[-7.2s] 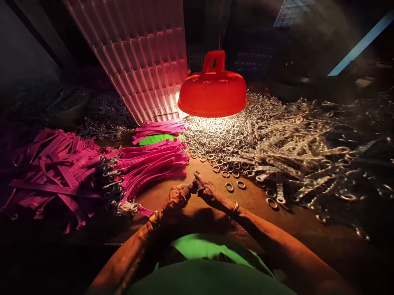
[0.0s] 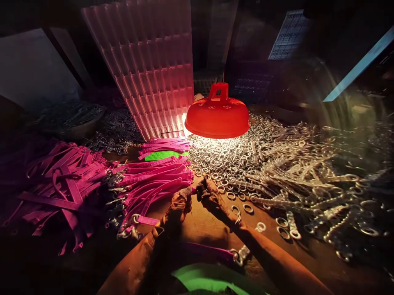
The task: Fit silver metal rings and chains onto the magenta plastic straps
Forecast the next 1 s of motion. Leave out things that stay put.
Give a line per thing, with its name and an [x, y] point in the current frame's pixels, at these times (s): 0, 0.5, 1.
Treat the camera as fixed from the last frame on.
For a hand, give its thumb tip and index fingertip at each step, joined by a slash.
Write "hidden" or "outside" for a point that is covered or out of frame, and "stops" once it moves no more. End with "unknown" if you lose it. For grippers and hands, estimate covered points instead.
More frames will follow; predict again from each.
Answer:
magenta plastic strap: [151, 221] [153, 224] [196, 216]
left hand: [194, 188]/[187, 196] [197, 198]/[195, 204] [197, 208]/[193, 218]

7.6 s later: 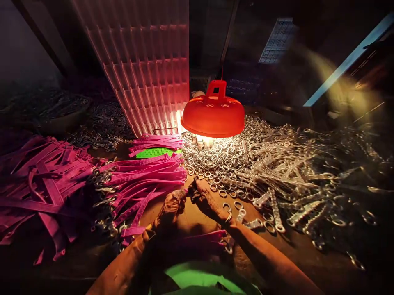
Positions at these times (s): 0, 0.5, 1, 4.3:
magenta plastic strap: [137, 231] [133, 232] [192, 241] [196, 238]
silver chain piece with ring: [192, 191] [190, 195] hidden [237, 237]
right hand: [191, 188]/[190, 191] [190, 190]/[186, 191] [197, 254]/[194, 242] [271, 164]/[265, 158]

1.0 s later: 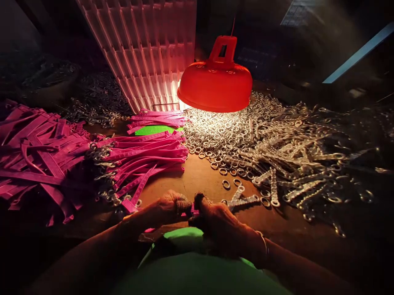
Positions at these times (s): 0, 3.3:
left hand: [193, 204]/[182, 214] [190, 165]/[186, 168]
right hand: [195, 222]/[193, 212] [279, 142]/[273, 135]

